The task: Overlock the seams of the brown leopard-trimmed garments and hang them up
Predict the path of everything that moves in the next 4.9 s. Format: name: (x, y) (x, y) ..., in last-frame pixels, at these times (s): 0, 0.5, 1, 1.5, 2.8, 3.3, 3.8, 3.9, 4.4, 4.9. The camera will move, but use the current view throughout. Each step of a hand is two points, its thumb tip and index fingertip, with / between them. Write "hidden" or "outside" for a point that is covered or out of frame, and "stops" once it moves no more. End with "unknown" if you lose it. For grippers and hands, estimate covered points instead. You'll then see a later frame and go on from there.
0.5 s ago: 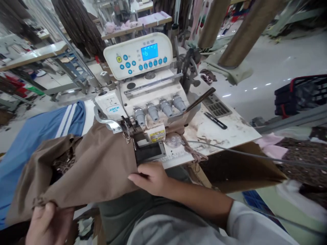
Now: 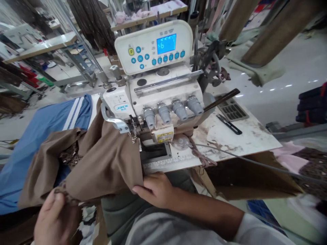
brown leopard-trimmed garment: (89, 165) (84, 157) (76, 158) (66, 160) (86, 170) (118, 224) (123, 235) (119, 225) (121, 192) (124, 192)
left hand: (74, 187)/(75, 180) (117, 158)/(116, 140) (121, 122)/(125, 116) (127, 152)/(126, 138) (114, 208)/(118, 200) (112, 206)/(107, 196) (106, 240)/(109, 199) (109, 197)/(118, 181) (121, 159)/(123, 146) (123, 158)/(126, 159)
right hand: (134, 189)/(146, 195) (135, 187)/(147, 193) (133, 163)/(147, 172) (135, 161)/(134, 166) (138, 158)/(142, 158) unknown

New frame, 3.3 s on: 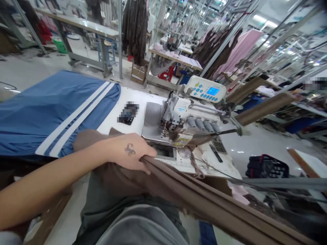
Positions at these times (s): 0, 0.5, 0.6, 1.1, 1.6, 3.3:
brown leopard-trimmed garment: (153, 182) (167, 185) (155, 183) (149, 165) (154, 165) (147, 148)
left hand: (149, 169)/(145, 161) (157, 184)/(163, 158) (155, 160)/(161, 153) (158, 141)/(162, 133) (165, 139)/(167, 141) (147, 104)/(145, 105)

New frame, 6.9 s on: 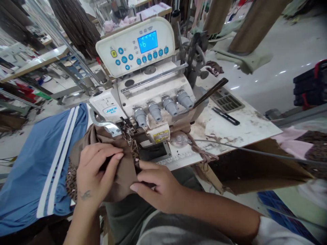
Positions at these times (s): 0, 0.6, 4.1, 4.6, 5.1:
brown leopard-trimmed garment: (107, 167) (102, 167) (97, 169) (90, 174) (97, 156)
left hand: (119, 153)/(121, 152) (127, 156)/(130, 154) unknown
right hand: (133, 186)/(148, 194) (136, 178)/(150, 186) (131, 183)/(149, 189) (137, 204)/(150, 206) (133, 196)/(148, 201)

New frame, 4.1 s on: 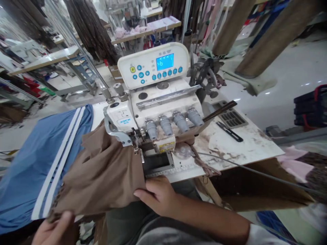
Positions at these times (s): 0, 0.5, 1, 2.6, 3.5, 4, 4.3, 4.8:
brown leopard-trimmed garment: (102, 176) (93, 179) (103, 162) (92, 140) (149, 227) outside (101, 239) (130, 200)
right hand: (135, 193)/(151, 200) (139, 215)/(150, 217) (136, 207)/(149, 212) (140, 168)/(137, 176) unknown

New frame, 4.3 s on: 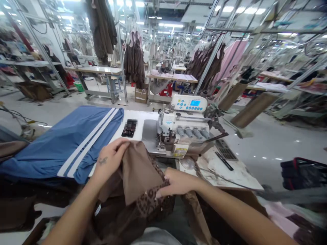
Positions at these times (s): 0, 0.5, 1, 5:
brown leopard-trimmed garment: (135, 187) (151, 176) (151, 174) (137, 167)
left hand: (128, 145)/(130, 143) (150, 146)/(152, 140) (157, 145)/(154, 143) unknown
right hand: (154, 194)/(160, 193) (158, 162)/(158, 167) (156, 166)/(159, 177) (159, 178)/(165, 186)

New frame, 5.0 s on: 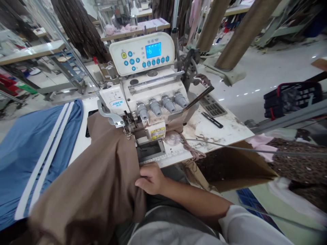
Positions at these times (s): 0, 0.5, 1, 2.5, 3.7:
brown leopard-trimmed garment: (97, 184) (81, 162) (75, 173) (73, 166) (46, 167)
right hand: (130, 185)/(147, 181) (127, 159)/(140, 167) (128, 163)/(132, 169) (130, 173)/(148, 180) (130, 159)/(128, 169)

